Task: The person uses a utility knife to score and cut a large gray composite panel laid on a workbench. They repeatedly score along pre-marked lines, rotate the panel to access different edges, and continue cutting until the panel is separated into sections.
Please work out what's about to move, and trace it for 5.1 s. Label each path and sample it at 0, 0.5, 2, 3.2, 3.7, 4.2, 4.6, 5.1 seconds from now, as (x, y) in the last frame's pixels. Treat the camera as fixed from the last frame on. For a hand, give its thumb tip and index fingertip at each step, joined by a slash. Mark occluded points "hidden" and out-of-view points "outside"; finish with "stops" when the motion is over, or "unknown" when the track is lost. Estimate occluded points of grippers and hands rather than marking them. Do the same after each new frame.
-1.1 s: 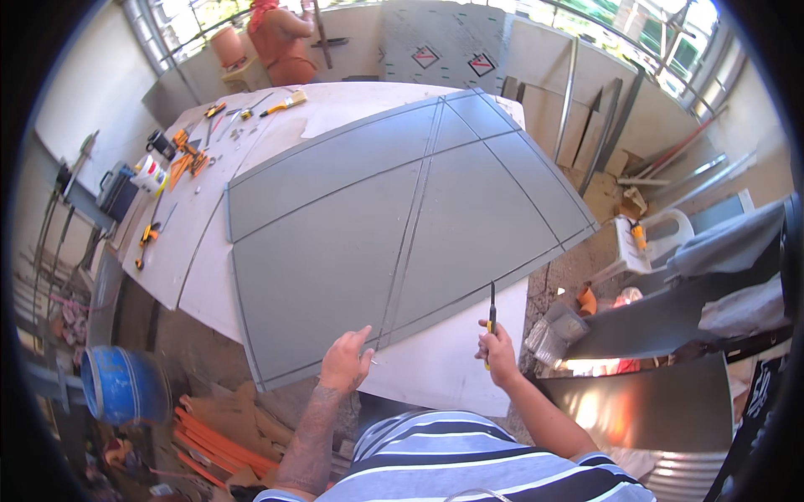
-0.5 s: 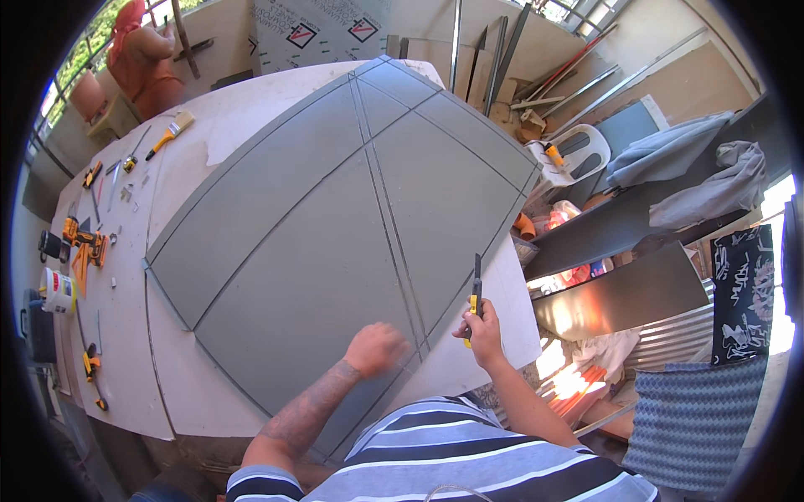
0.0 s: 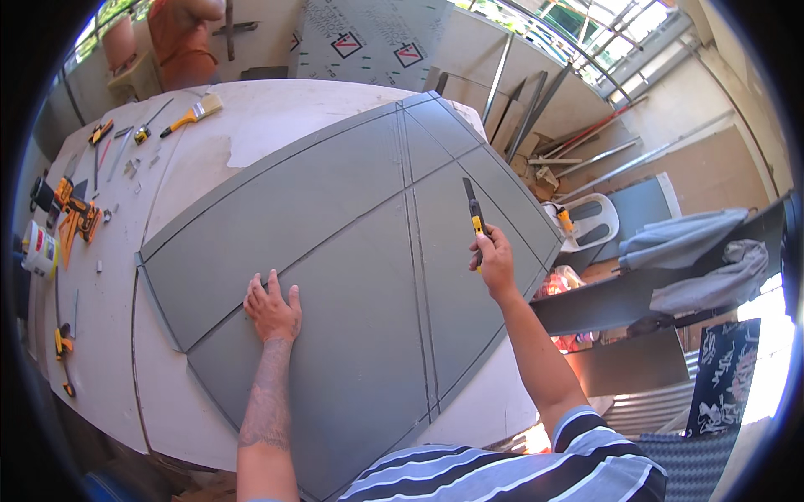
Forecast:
yellow and black utility knife: (477, 223) (419, 116) (406, 110) (405, 120) (410, 130) (410, 145) (414, 165) (414, 194)
right hand: (481, 234)/(475, 228) (421, 119)/(421, 117) (408, 116)/(411, 113) (407, 127)/(411, 124) (414, 139)/(414, 135) (414, 153)/(414, 148) (417, 175)/(416, 163) (421, 209)/(419, 192)

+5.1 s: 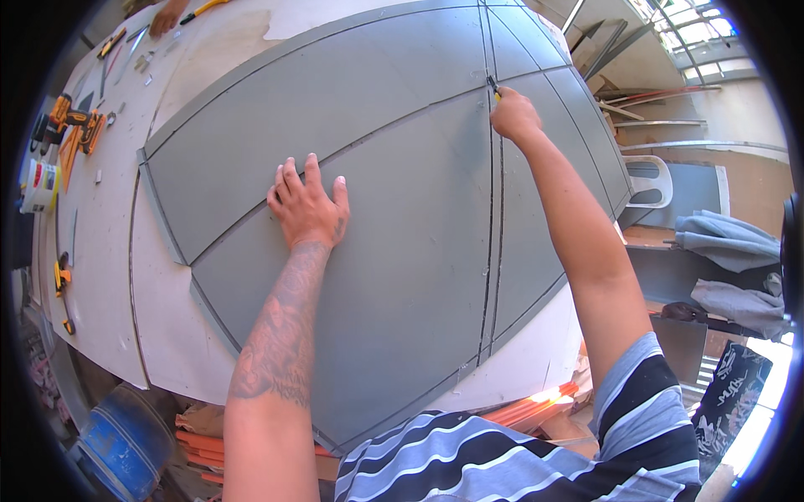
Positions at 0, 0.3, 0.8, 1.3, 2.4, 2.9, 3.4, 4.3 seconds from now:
yellow and black utility knife: (496, 93) (501, 105) (503, 101) (501, 95) (499, 137) (501, 193) (498, 254) (489, 363)
right hand: (503, 111)/(501, 92) (505, 123)/(505, 102) (509, 115)/(509, 99) (506, 105)/(505, 96) (507, 160)/(505, 137) (507, 218)/(508, 189) (499, 282)/(504, 252) (491, 396)/(495, 370)

